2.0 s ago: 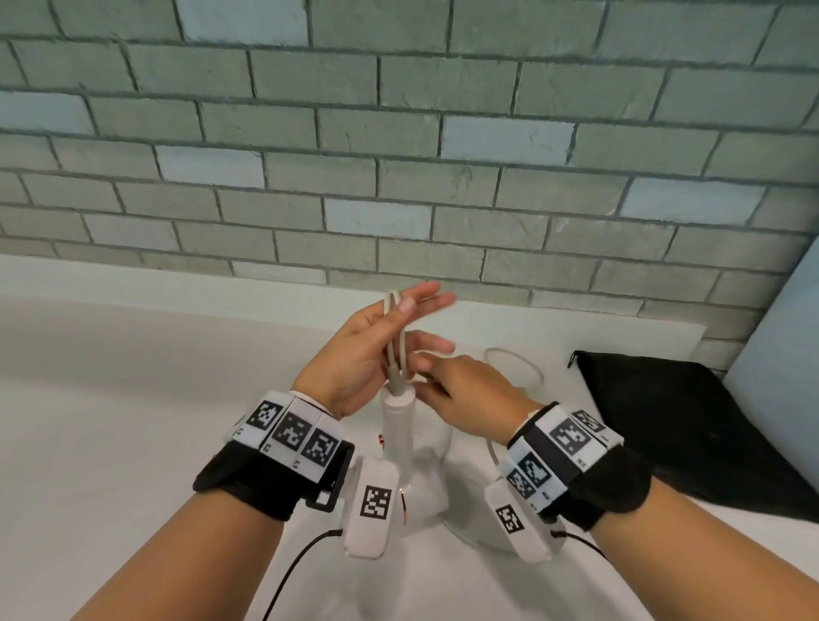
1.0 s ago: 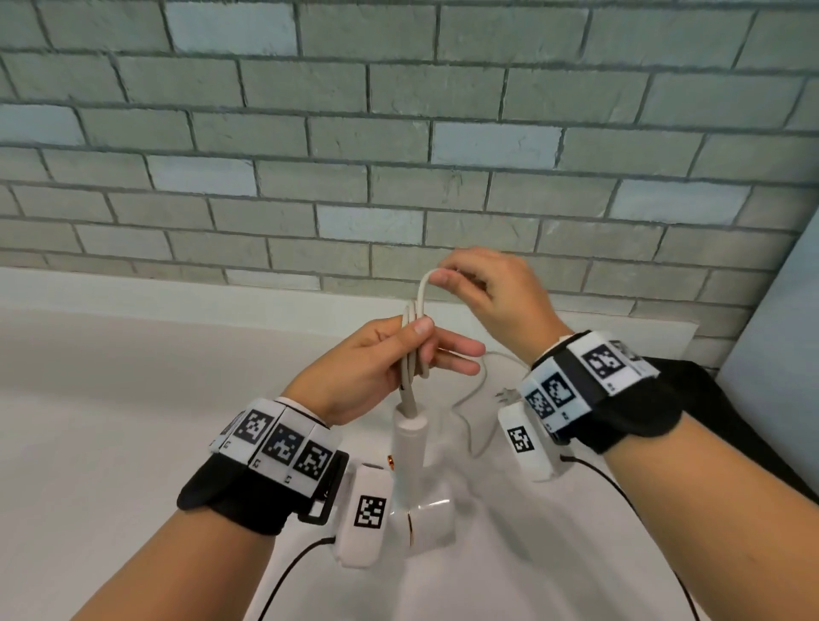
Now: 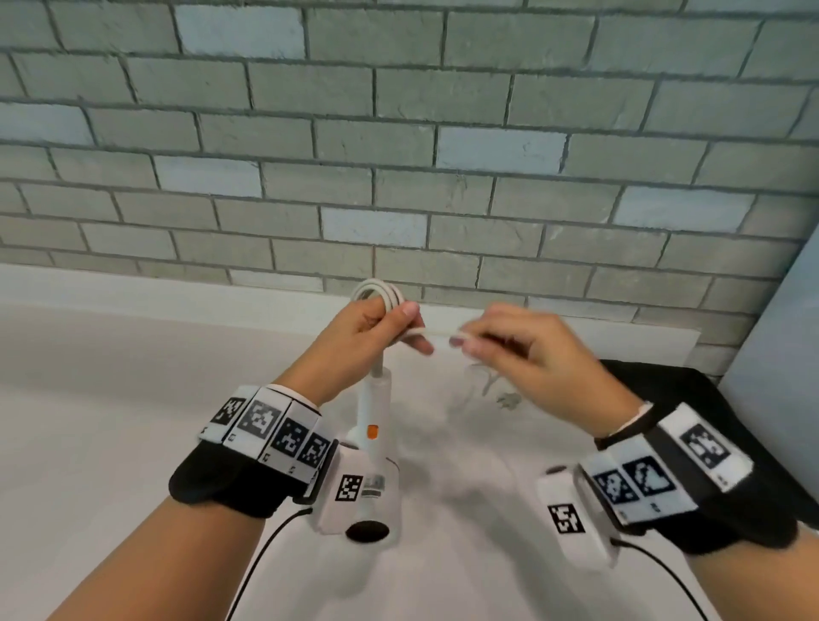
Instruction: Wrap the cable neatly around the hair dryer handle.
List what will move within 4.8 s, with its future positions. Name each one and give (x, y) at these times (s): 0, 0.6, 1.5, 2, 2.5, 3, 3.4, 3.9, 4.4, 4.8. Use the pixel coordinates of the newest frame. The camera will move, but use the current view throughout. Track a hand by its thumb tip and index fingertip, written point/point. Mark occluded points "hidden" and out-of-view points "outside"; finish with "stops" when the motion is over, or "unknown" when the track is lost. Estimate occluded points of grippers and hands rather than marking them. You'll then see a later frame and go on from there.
white hair dryer with power cord: (374, 429) (411, 463) (417, 441) (419, 442) (420, 429) (414, 430) (418, 427) (413, 420) (419, 429) (415, 430)
left hand: (412, 300)/(428, 333) (428, 305)/(425, 350) (431, 304)/(440, 331) (431, 296)/(439, 326) (431, 293)/(433, 322) (418, 293)/(426, 315) (424, 293)/(431, 315) (410, 290)/(415, 315) (423, 299)/(432, 323) (418, 297)/(424, 322)
right hand: (463, 342)/(445, 342) (454, 292)/(427, 309) (447, 340)/(441, 328) (462, 343)/(468, 300) (489, 335)/(495, 347) (535, 364)/(535, 363) (587, 357)/(594, 356) (542, 416)/(543, 372) (437, 362)/(435, 346) (456, 352)/(447, 336)

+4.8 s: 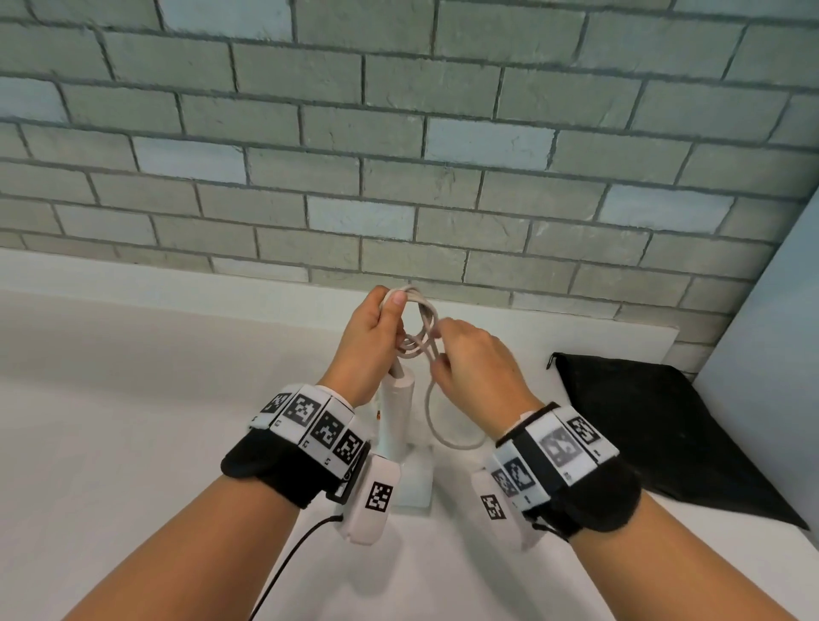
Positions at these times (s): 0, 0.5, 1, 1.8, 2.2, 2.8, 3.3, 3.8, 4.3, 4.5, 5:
white hair dryer with power cord: (395, 420) (397, 421) (397, 405) (394, 405) (398, 419) (410, 425) (409, 427) (413, 422) (414, 415) stops
left hand: (401, 288)/(406, 313) (399, 288)/(403, 312) (383, 275)/(394, 299) (405, 280)/(416, 302) (383, 284)/(399, 309) (403, 287)/(421, 312) (422, 292)/(431, 310) (428, 287)/(430, 312) (421, 283)/(430, 304) (412, 280)/(426, 297) (401, 282)/(415, 295)
right hand: (437, 343)/(429, 327) (436, 340)/(438, 344) (596, 361)/(584, 353) (447, 352)/(447, 326) (475, 337)/(466, 339) (444, 315)/(433, 298) (429, 334)/(431, 296) (466, 339)/(464, 328) (489, 370)/(489, 332) (493, 343)/(483, 343) (511, 368)/(511, 349)

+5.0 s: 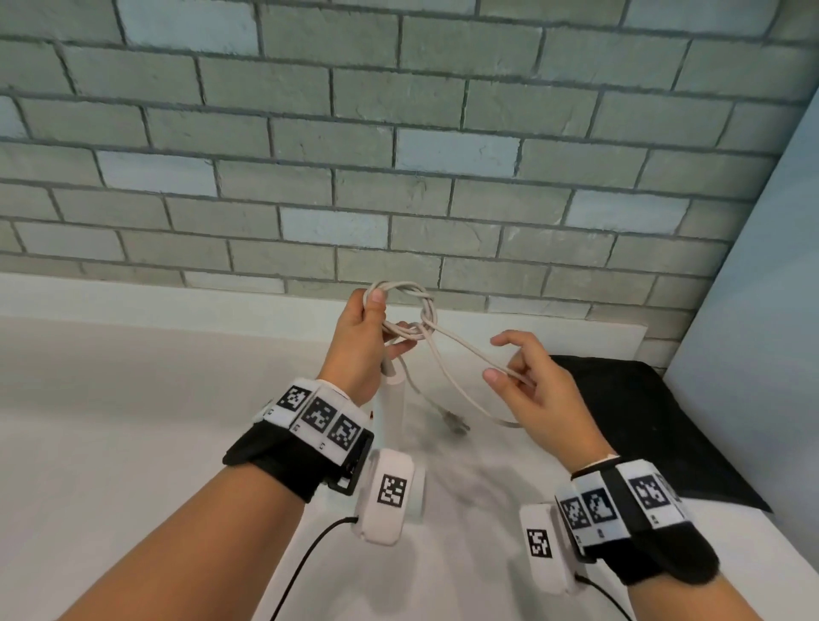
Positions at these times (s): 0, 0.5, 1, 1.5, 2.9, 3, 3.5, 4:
white hair dryer with power cord: (392, 416) (407, 417) (392, 406) (368, 393) (402, 407) (403, 410) (410, 417) (407, 423)
left hand: (380, 288)/(394, 301) (406, 290)/(419, 305) (375, 272)/(386, 284) (352, 272)/(368, 282) (385, 282)/(401, 305) (386, 285)/(401, 308) (412, 293)/(420, 323) (424, 302)/(443, 312)
right hand: (490, 370)/(490, 352) (419, 337)/(425, 357) (454, 370)/(434, 371) (512, 417)/(491, 424) (462, 367)/(452, 345) (435, 376)/(416, 370) (441, 354)/(442, 363) (440, 291)/(426, 333)

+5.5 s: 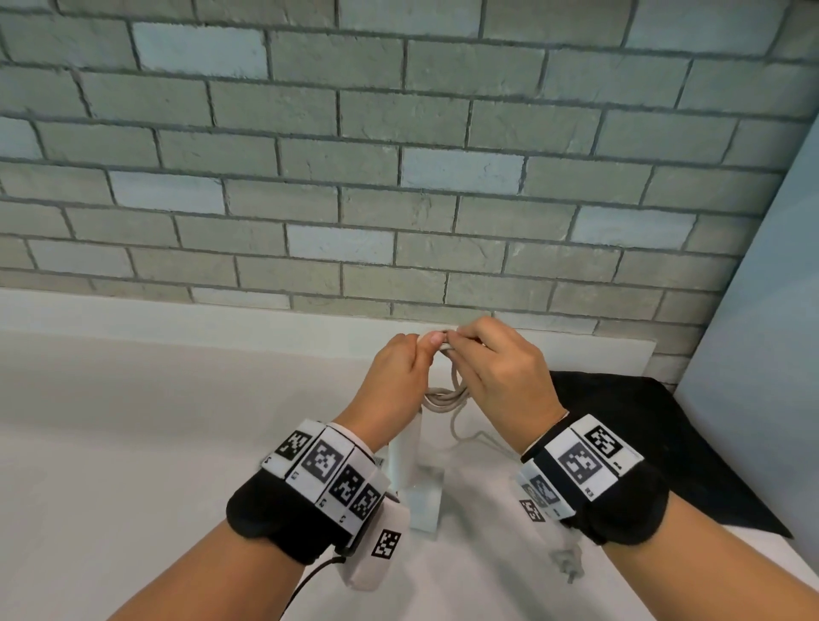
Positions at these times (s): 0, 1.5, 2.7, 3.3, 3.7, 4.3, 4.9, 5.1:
white hair dryer with power cord: (404, 455) (382, 455) (365, 451) (358, 440) (363, 455) (366, 460) (370, 465) (377, 460)
left hand: (436, 326)/(437, 360) (391, 322)/(387, 345) (369, 316)/(365, 332) (355, 312)/(364, 323) (381, 325)/(379, 344) (396, 328)/(404, 340) (402, 330)/(409, 332) (403, 325)/(405, 335)
right hand: (453, 344)/(455, 348) (494, 364)/(499, 356) (599, 313)/(575, 320) (558, 355)/(559, 363) (464, 342)/(445, 332) (415, 346)/(398, 362) (411, 346)/(400, 341) (406, 360)/(421, 311)

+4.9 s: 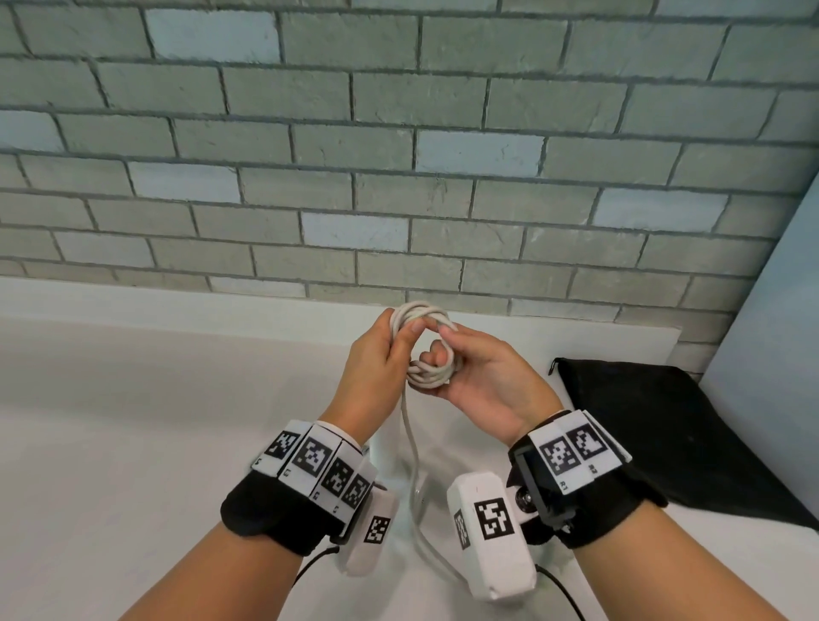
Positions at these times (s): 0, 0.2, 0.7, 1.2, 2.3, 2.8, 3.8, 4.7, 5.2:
white hair dryer with power cord: (388, 451) (394, 446) (394, 448) (380, 433) (382, 428) (383, 430) (419, 449) (420, 451) (414, 455)
left hand: (418, 316)/(425, 318) (419, 311)/(421, 321) (405, 306)/(398, 328) (382, 297)/(385, 321) (394, 298)/(399, 315) (391, 297)/(394, 320) (442, 320)/(454, 331) (439, 316)/(446, 320) (462, 376)/(456, 327)
right hand: (428, 332)/(417, 327) (422, 347)/(438, 297) (449, 351)/(457, 336) (494, 375)/(488, 374) (545, 404)/(528, 411) (496, 425)/(471, 412) (443, 346)/(436, 333) (449, 353)/(455, 308) (456, 348)/(451, 348)

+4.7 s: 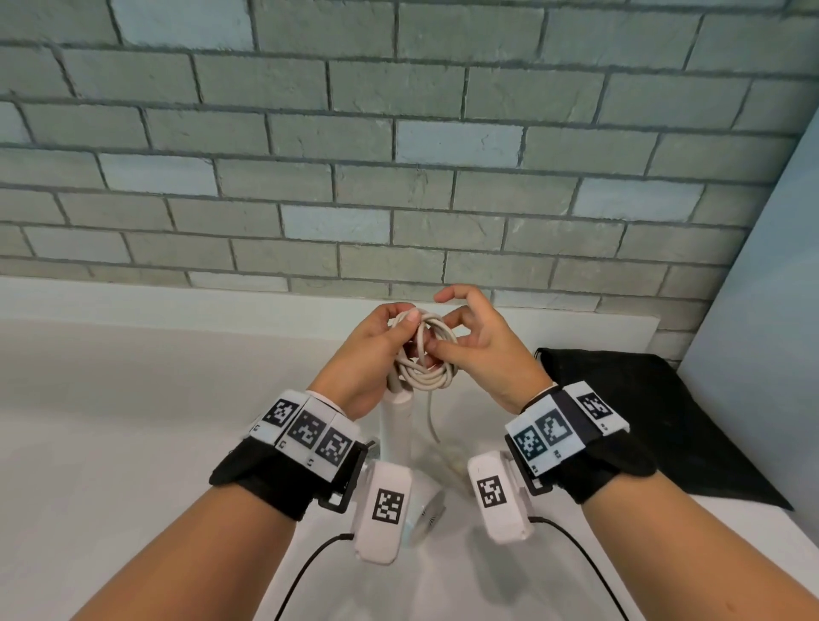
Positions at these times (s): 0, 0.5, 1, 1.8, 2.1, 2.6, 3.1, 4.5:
white hair dryer with power cord: (397, 442) (391, 445) (397, 448) (398, 452) (400, 452) (401, 450) (399, 453) (411, 459)
left hand: (415, 307)/(422, 311) (438, 367)/(432, 318) (424, 349)/(431, 320) (428, 332)/(430, 324) (443, 332)/(439, 329) (452, 332)/(440, 324) (444, 322)/(432, 327) (446, 320)/(445, 323)
right hand: (426, 344)/(430, 299) (432, 338)/(428, 339) (428, 339)/(423, 331) (458, 304)/(455, 335) (507, 255)/(501, 251) (480, 230)/(463, 148) (502, 148)/(471, 135) (460, 337)/(452, 312)

